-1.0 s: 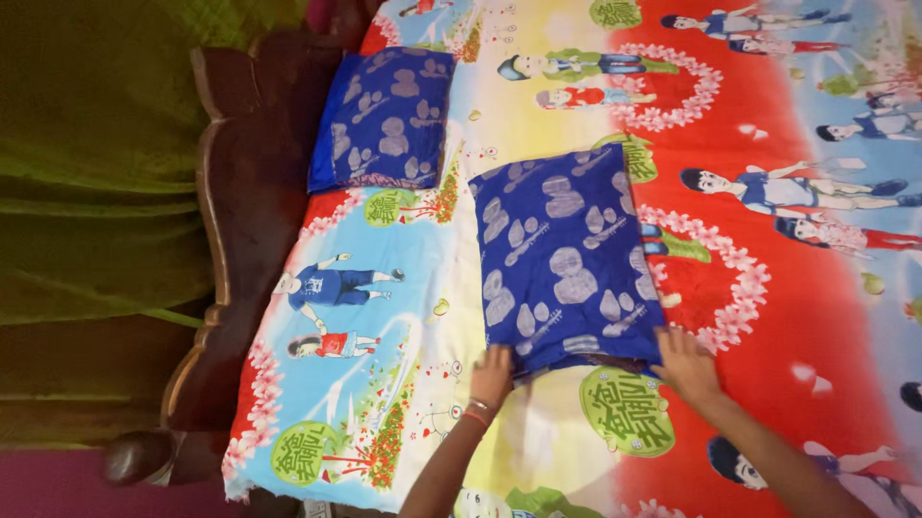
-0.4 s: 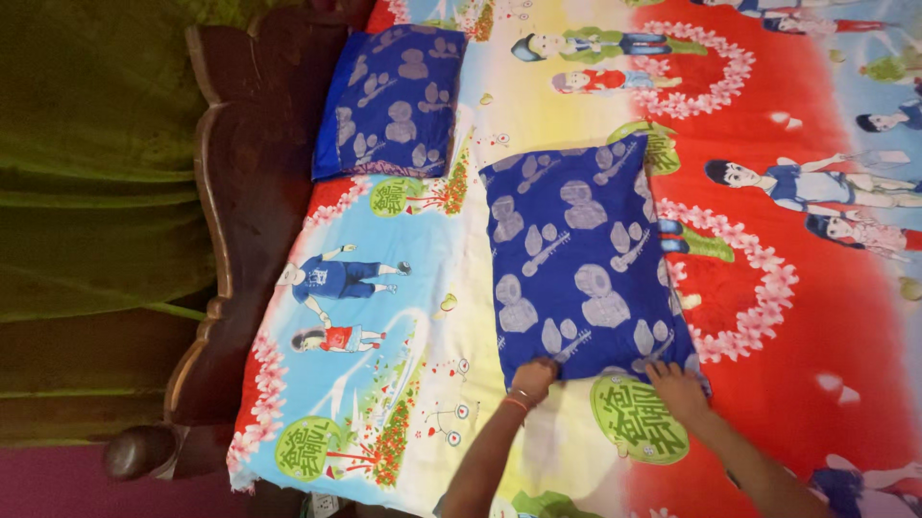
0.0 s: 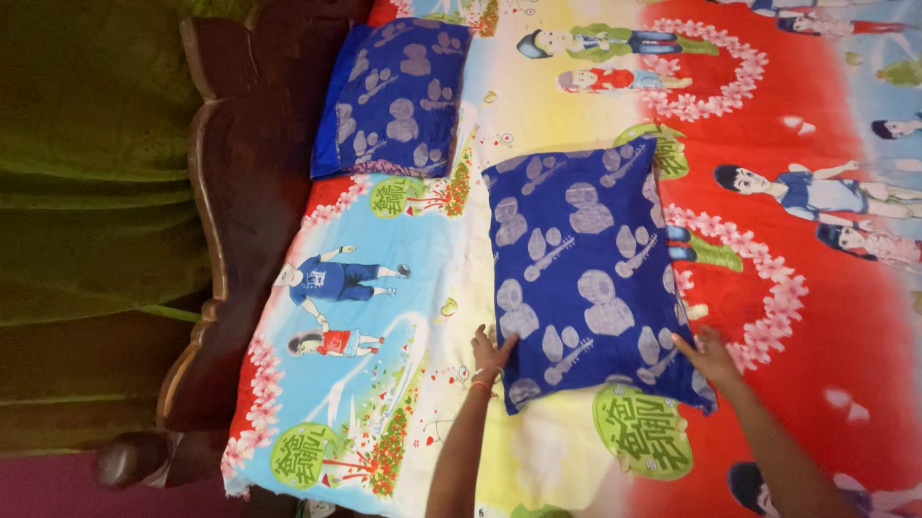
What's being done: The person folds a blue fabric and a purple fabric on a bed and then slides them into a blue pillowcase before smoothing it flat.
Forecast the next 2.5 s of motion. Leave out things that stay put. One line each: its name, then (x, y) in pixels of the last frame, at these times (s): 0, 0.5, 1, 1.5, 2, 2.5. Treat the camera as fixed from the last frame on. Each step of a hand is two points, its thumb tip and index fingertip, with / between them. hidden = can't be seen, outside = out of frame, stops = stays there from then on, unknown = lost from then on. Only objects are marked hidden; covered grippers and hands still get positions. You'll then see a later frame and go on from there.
blue patterned pillow: (591, 273) (576, 253) (570, 238) (549, 267) (553, 266) (550, 275)
left hand: (522, 332)/(481, 312) (542, 298)/(505, 278) (529, 300)/(529, 297) (524, 358)/(489, 346) (521, 384)/(490, 360) (501, 291)/(459, 300)
right hand: (663, 332)/(682, 332) (637, 259)/(645, 241) (514, 313)/(513, 296) (605, 349)/(590, 327) (605, 372)/(598, 369) (603, 238)/(614, 236)

